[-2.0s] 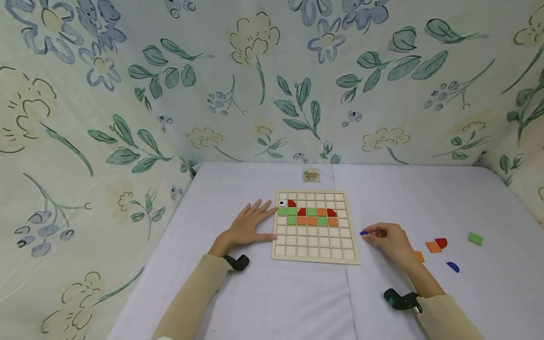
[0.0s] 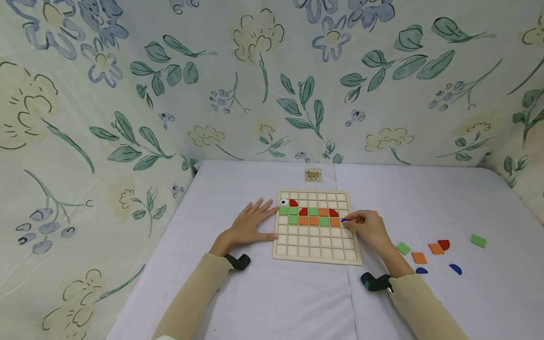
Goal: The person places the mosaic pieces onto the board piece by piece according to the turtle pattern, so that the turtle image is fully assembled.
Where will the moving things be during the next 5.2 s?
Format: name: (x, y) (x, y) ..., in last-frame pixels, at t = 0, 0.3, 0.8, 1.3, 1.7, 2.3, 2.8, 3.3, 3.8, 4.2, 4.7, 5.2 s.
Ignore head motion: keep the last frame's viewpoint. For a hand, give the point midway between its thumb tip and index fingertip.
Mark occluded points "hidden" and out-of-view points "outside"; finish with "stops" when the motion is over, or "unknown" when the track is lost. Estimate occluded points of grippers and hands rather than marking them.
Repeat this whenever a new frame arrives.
right hand: (350, 223) (350, 223) (352, 221) (371, 219) (405, 223) (447, 234) (456, 244) (454, 245) (454, 247) (455, 246) (454, 246) (451, 243)

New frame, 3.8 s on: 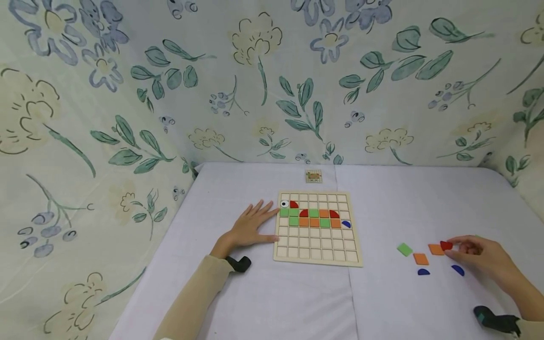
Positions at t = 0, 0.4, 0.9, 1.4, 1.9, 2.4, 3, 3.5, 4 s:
red quarter-circle tile: (446, 246) (447, 246) (444, 246) (444, 246) (444, 246) (444, 245) (436, 237) (407, 233) (369, 233)
right hand: (455, 247) (456, 247) (456, 247) (452, 244) (453, 246) (457, 248) (447, 242) (416, 238) (377, 238)

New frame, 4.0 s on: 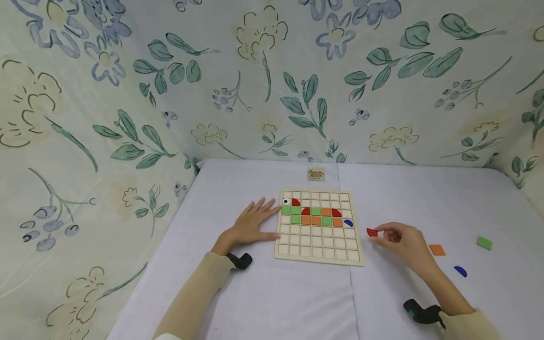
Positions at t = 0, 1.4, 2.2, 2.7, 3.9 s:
red quarter-circle tile: (372, 232) (301, 227) (295, 227) stops
right hand: (380, 237) (305, 230) (299, 230) (300, 230) (322, 225)

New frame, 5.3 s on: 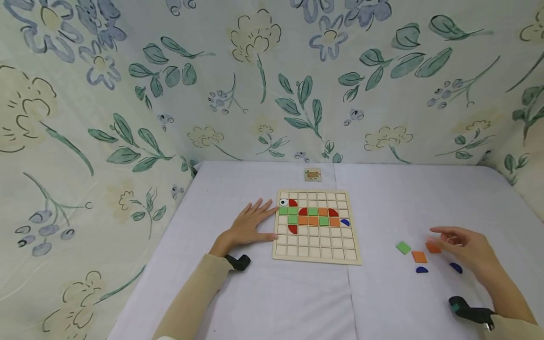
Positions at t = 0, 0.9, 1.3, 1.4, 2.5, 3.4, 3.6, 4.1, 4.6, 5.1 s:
orange square tile: (434, 247) (433, 247) (433, 248) (432, 248) (419, 240) (359, 230) (346, 227) (328, 225) (311, 226) (304, 227)
right hand: (437, 237) (442, 248) (440, 249) (440, 250) (427, 243) (365, 233) (353, 231) (332, 227) (315, 228) (308, 229)

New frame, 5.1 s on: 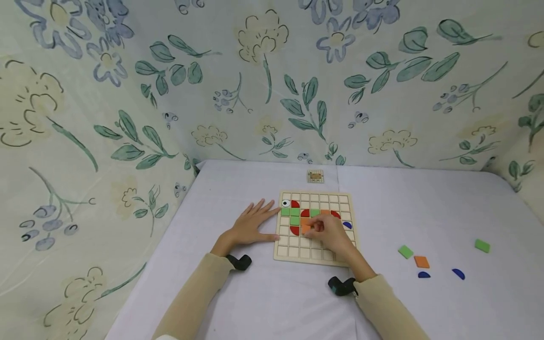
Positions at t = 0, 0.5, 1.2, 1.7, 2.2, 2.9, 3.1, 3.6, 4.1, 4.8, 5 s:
right hand: (310, 231) (310, 233) (310, 232) (328, 228) (374, 233) (414, 250) (414, 252) (411, 255) stops

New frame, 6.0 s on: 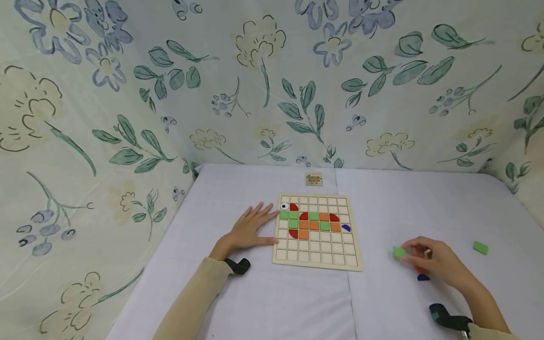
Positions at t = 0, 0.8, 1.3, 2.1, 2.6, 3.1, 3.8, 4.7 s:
green square tile: (400, 252) (357, 237) (328, 232) (314, 234) stops
right hand: (407, 255) (365, 240) (335, 236) (321, 236) (322, 236) (321, 236) (354, 236) (425, 256)

